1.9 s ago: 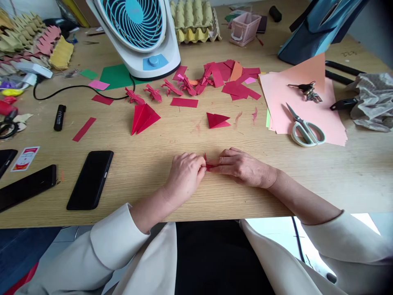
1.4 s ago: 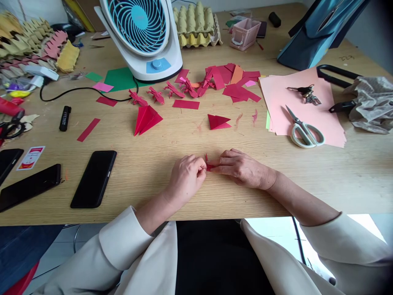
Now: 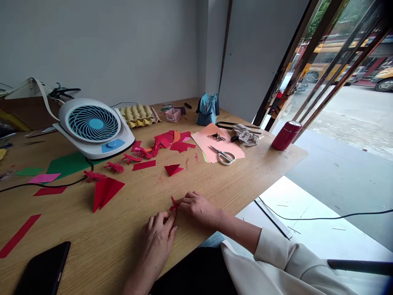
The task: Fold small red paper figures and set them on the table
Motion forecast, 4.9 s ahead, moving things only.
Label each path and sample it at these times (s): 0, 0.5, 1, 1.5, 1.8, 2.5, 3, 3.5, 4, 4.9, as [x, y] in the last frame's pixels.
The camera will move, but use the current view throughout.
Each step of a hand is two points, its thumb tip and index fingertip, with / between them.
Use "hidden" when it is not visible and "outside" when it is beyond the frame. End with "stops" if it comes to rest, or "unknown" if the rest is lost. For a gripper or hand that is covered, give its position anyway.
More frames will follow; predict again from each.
small red origami figure: [175, 205] [177, 208] [162, 192] [155, 191] [156, 189] [157, 189] [157, 187] [157, 187] [158, 183] [156, 189]
left hand: [170, 223]/[176, 211] [171, 214]/[173, 216] [160, 192]/[158, 194] [154, 191]/[154, 196] [155, 190]/[156, 194] [155, 190]/[158, 193] [153, 189]/[155, 194] [153, 190]/[154, 196] [143, 186]/[152, 189] [150, 190]/[154, 190]

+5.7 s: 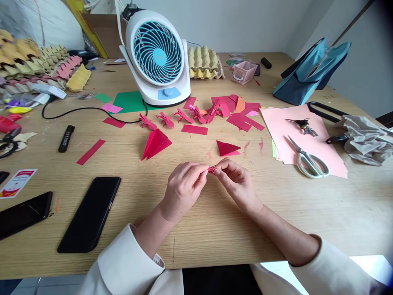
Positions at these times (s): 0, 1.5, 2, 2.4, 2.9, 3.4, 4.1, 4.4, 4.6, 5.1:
small red origami figure: [212, 170] [212, 172] [209, 174] [210, 175] [212, 184] [213, 186] [210, 171] stops
left hand: [203, 173]/[210, 170] [208, 174]/[211, 177] [205, 175]/[209, 179] [206, 173]/[205, 177] [210, 180]/[210, 184] [209, 183]/[210, 188] [210, 170]/[206, 174] [210, 169]/[205, 170] [212, 170]/[208, 171] [209, 171]/[208, 173]
right hand: [215, 170]/[214, 174] [216, 173]/[216, 175] [214, 174]/[217, 177] [219, 174]/[210, 173] [219, 180]/[213, 183] [215, 180]/[216, 182] [219, 165]/[216, 171] [206, 180]/[210, 173] [209, 174]/[211, 172] [211, 174]/[213, 174]

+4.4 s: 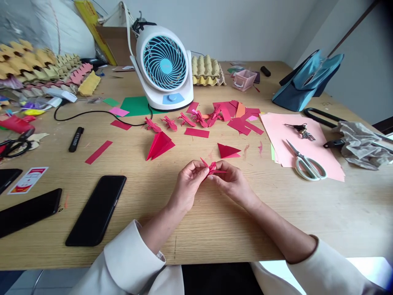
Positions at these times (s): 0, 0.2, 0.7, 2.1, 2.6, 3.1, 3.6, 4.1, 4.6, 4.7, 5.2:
small red origami figure: [212, 168] [213, 168] [213, 169] [216, 172] [215, 174] [212, 172] [208, 171] [207, 170] [207, 173] stops
left hand: [211, 168]/[207, 170] [213, 170]/[209, 171] [210, 171]/[209, 173] [210, 174]/[207, 179] [208, 179]/[204, 184] [214, 173]/[209, 174] [212, 171]/[208, 171] [209, 169]/[204, 173] [212, 172]/[206, 175] stops
right hand: [208, 179]/[211, 173] [210, 174]/[212, 172] [212, 174]/[214, 174] [214, 174]/[217, 178] [215, 174]/[218, 180] [212, 173]/[215, 177] [212, 173]/[214, 175] [211, 173]/[212, 178] [209, 175]/[212, 181] [209, 174]/[211, 181] [213, 180]/[209, 179]

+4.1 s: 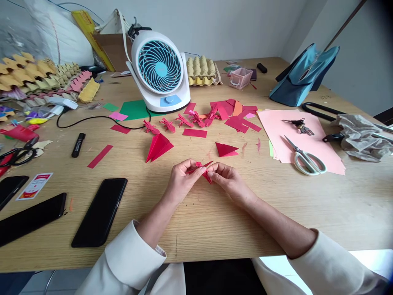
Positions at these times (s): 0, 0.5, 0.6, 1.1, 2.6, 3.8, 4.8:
left hand: [206, 168]/[202, 172] [210, 171]/[204, 174] [209, 170]/[203, 174] [209, 168]/[203, 172] [210, 170]/[206, 176] [210, 176]/[206, 177] [205, 175]/[204, 177]

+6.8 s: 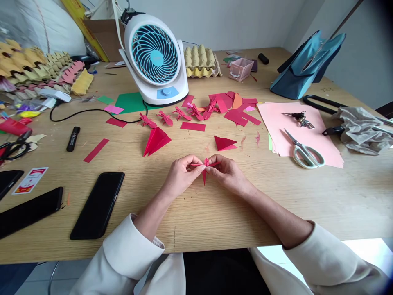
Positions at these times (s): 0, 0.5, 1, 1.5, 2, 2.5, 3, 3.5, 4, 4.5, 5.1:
small red origami figure: [206, 166] [208, 169] [214, 165] stops
left hand: [206, 166]/[203, 169] [206, 166]/[205, 169] [201, 163]/[203, 162] [205, 169]/[210, 170] [204, 170]/[210, 171] [205, 171]/[211, 172] [205, 170]/[210, 172] [208, 169]/[207, 172] [210, 167]/[206, 168] [211, 167]/[206, 170] [213, 166]/[206, 165]
right hand: [203, 168]/[206, 167] [203, 170]/[209, 171] [212, 159]/[218, 164] [211, 161]/[215, 166] stops

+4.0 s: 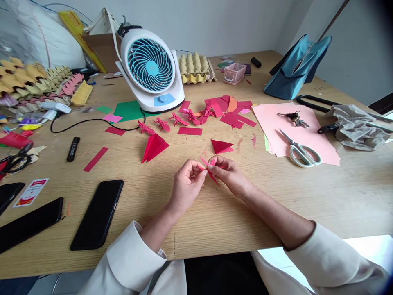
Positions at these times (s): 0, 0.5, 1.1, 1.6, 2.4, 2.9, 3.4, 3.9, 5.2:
left hand: [207, 171]/[203, 172] [208, 171]/[203, 174] [209, 170]/[203, 169] [208, 171]/[204, 166] [212, 178]/[206, 179] [212, 176]/[209, 177] [209, 173]/[206, 176] [209, 175]/[208, 175] [208, 172]/[203, 176]
right hand: [207, 165]/[213, 169] [207, 166]/[213, 170] [209, 166]/[212, 168] [209, 168]/[212, 170] [208, 175]/[214, 177] [208, 170]/[215, 172] stops

